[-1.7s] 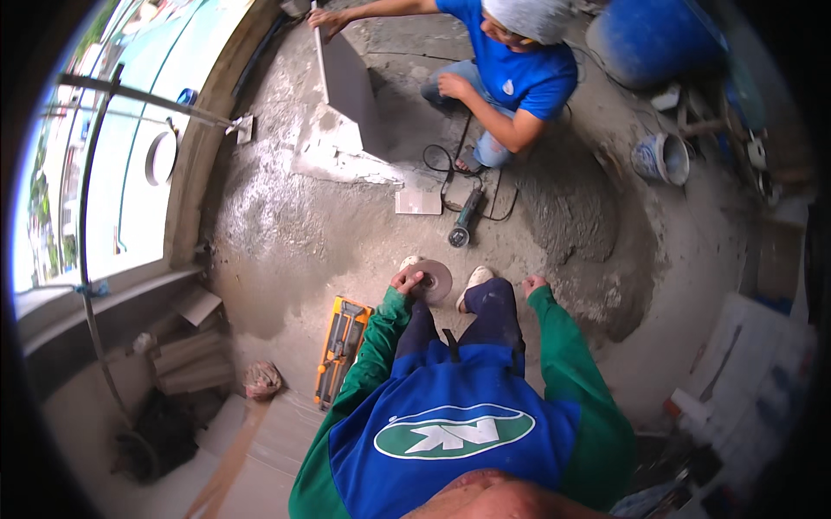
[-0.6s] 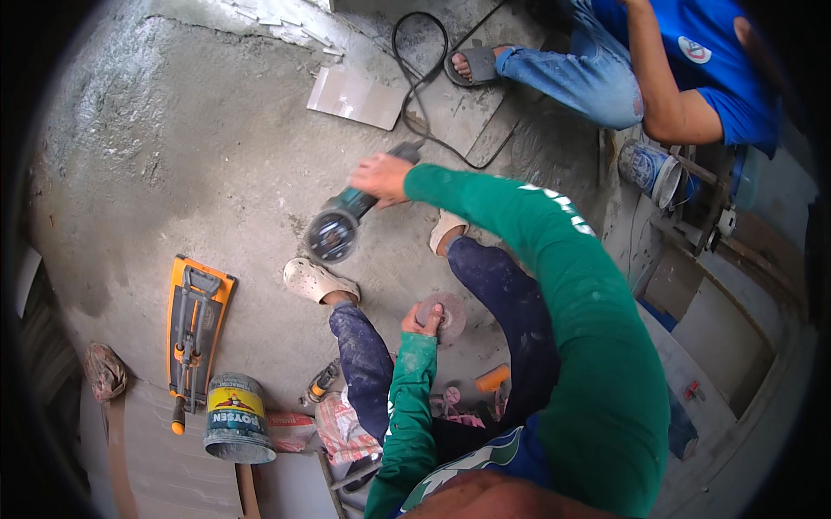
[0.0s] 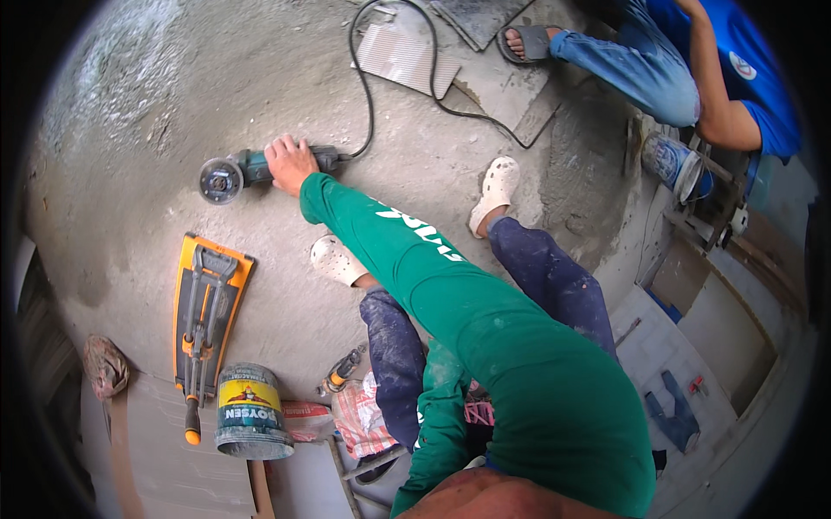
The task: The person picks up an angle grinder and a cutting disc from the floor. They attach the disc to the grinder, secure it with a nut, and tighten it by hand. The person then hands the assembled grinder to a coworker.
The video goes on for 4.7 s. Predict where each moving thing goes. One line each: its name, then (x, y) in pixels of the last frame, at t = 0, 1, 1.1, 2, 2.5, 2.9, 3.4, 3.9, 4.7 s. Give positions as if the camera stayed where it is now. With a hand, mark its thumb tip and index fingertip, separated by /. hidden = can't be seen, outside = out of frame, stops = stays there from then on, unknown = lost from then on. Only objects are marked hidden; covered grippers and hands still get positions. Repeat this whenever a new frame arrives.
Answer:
teal and black angle grinder: (264, 167) (281, 148) stops
reddish-brown abrasive disc: hidden (510, 302) (507, 302) (491, 302) (500, 300) (499, 301) (488, 292) (422, 140) (354, 181)
black power cord: (439, 101) (415, 121) (413, 122) (398, 137) (385, 149) (377, 152) (390, 144) (416, 158) (407, 146)
left hand: (468, 300)/(461, 301) (500, 293)/(491, 297) (498, 292)/(489, 296) (484, 292)/(474, 295) (493, 289)/(481, 293) (493, 289)/(481, 293) (479, 285)/(471, 286) (415, 145)/(405, 144) (346, 187)/(340, 188)
right hand: (275, 176)/(274, 150) (525, 123)/(523, 124) (522, 123)/(520, 124) (484, 136)/(482, 140) (464, 173)/(461, 179) (444, 162)/(441, 174) (468, 162)/(471, 177) (459, 168)/(456, 162) (465, 176)/(466, 172)

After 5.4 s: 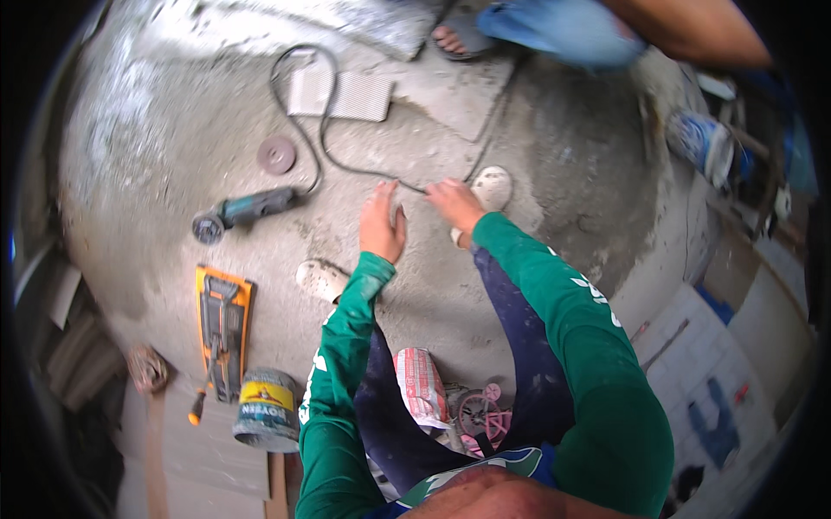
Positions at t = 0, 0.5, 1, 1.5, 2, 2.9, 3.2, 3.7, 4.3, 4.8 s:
black power cord: (379, 174) (426, 194) (540, 197) (605, 150) (584, 146) (554, 172) (577, 191) (581, 139) (542, 136) (513, 139)
left hand: (391, 204)/(386, 180) (388, 214)/(386, 205) (502, 207)/(496, 201) (555, 167)/(503, 174) (546, 205)/(535, 205) (521, 226)/(516, 219) (544, 108)/(523, 96) (565, 93)/(557, 103) (566, 86)/(556, 96) (525, 86)/(516, 82)
right hand: (433, 201)/(433, 195) (461, 179)/(465, 172) (531, 199)/(543, 187) (581, 145)/(591, 138) (704, 145)/(692, 131) (535, 100)/(522, 108) (558, 115)/(558, 130) (578, 147)/(572, 165) (711, 236)/(708, 225) (600, 176)/(606, 174)

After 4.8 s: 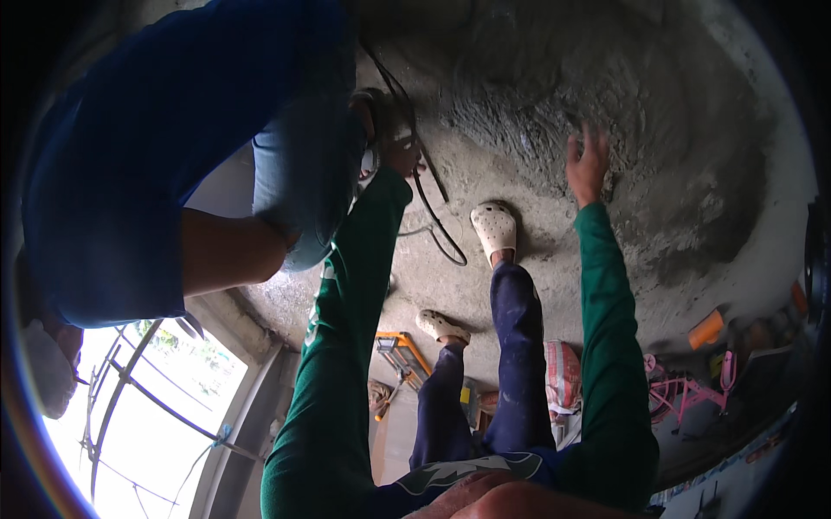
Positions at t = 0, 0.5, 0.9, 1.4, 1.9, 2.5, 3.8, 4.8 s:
black power cord: (431, 214) (426, 221) (443, 252) (381, 284) (430, 259) (419, 260) stops
left hand: (419, 143)/(418, 141) (393, 176)/(397, 176) (401, 255)/(419, 265) (347, 288)/(341, 290) (414, 256)/(404, 256) (414, 346)/(406, 339) (512, 408)/(505, 396) (759, 304)/(744, 297)
right hand: (570, 139)/(582, 123) (452, 236)/(452, 234) (462, 252)/(452, 256) (463, 247)/(467, 245) (467, 243)/(474, 239) (516, 264)/(532, 244) (758, 324)/(759, 310) unknown

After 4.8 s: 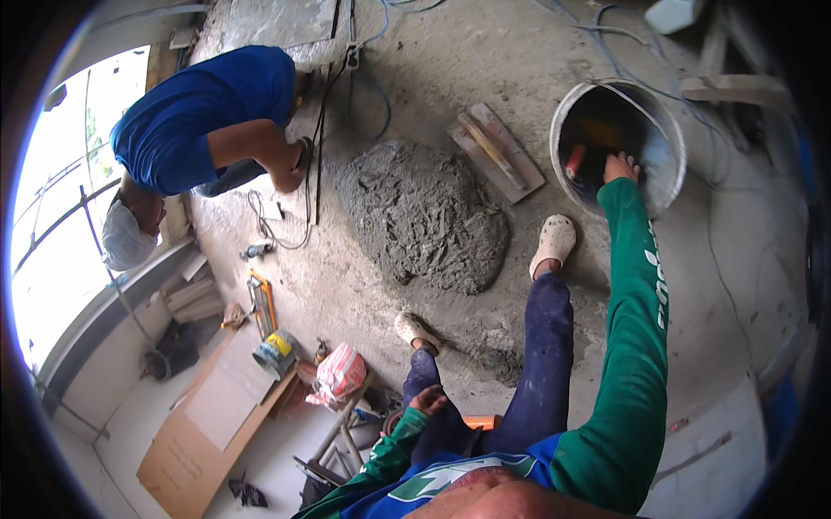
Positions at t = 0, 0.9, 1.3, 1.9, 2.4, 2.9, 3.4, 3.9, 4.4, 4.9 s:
left hand: (441, 394)/(438, 383) (494, 396)/(489, 389) (494, 398)/(489, 392) (499, 396)/(494, 390) (506, 394)/(500, 388) (497, 403)/(490, 396) (479, 396)/(469, 385) (440, 416)/(435, 405) (407, 425)/(416, 415) (334, 385)/(345, 379)
right hand: (613, 166)/(615, 157) (607, 167)/(610, 165) (607, 168)/(611, 165) (606, 168)/(610, 163) (612, 165)/(615, 163) (609, 167)/(613, 161) (614, 161)/(616, 154) (654, 236)/(660, 213) (442, 363)/(457, 350) (312, 347)/(324, 349)

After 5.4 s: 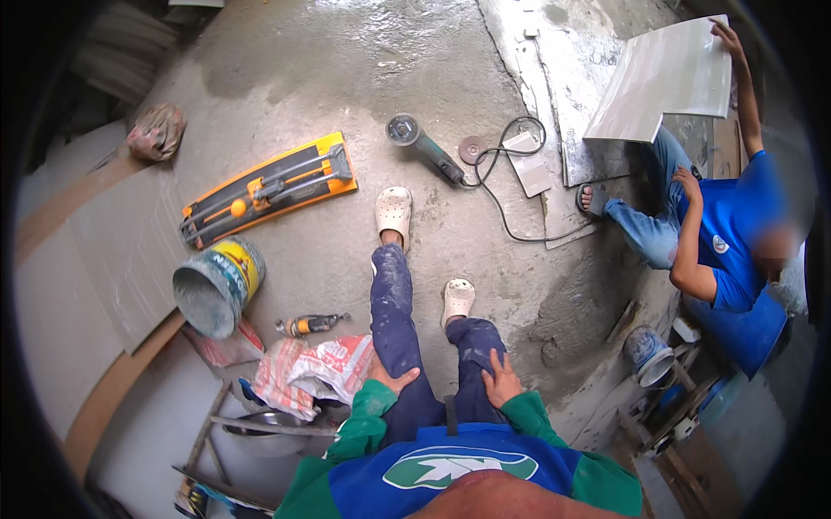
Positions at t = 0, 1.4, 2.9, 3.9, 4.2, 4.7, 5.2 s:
teal and black angle grinder: (426, 149) (426, 149) (422, 150) (471, 111) (425, 154) (426, 186) (443, 190)
left hand: (414, 374)/(379, 348) (364, 293)/(342, 266) (427, 140)/(398, 126) (458, 89)/(452, 60) (413, 119)/(420, 83) (430, 175)/(415, 149) (454, 188)/(444, 158)
right hand: (484, 374)/(493, 350) (491, 243)/(505, 237) (482, 207)/(508, 188) (488, 270)/(511, 261) (486, 273)/(504, 255) (500, 276)/(517, 266) (477, 151)/(471, 150)

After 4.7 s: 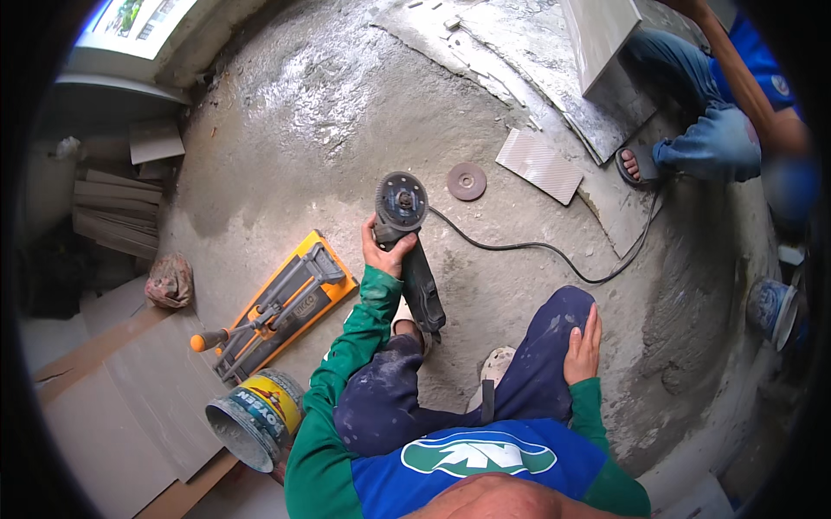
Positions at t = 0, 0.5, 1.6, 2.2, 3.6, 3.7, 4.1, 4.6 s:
teal and black angle grinder: (410, 253) (439, 248) (432, 249) (420, 248) (548, 315) (547, 315) (543, 317) (540, 319)
left hand: (411, 237)/(381, 216) (456, 240)/(424, 209) (455, 246)/(420, 218) (443, 242)/(407, 219) (565, 298)/(545, 255) (563, 298)/(543, 256) stops
right hand: (570, 328)/(588, 301) (457, 178)/(455, 182) (442, 200)/(449, 190) (424, 199)/(431, 190) (579, 242)/(569, 242) stops

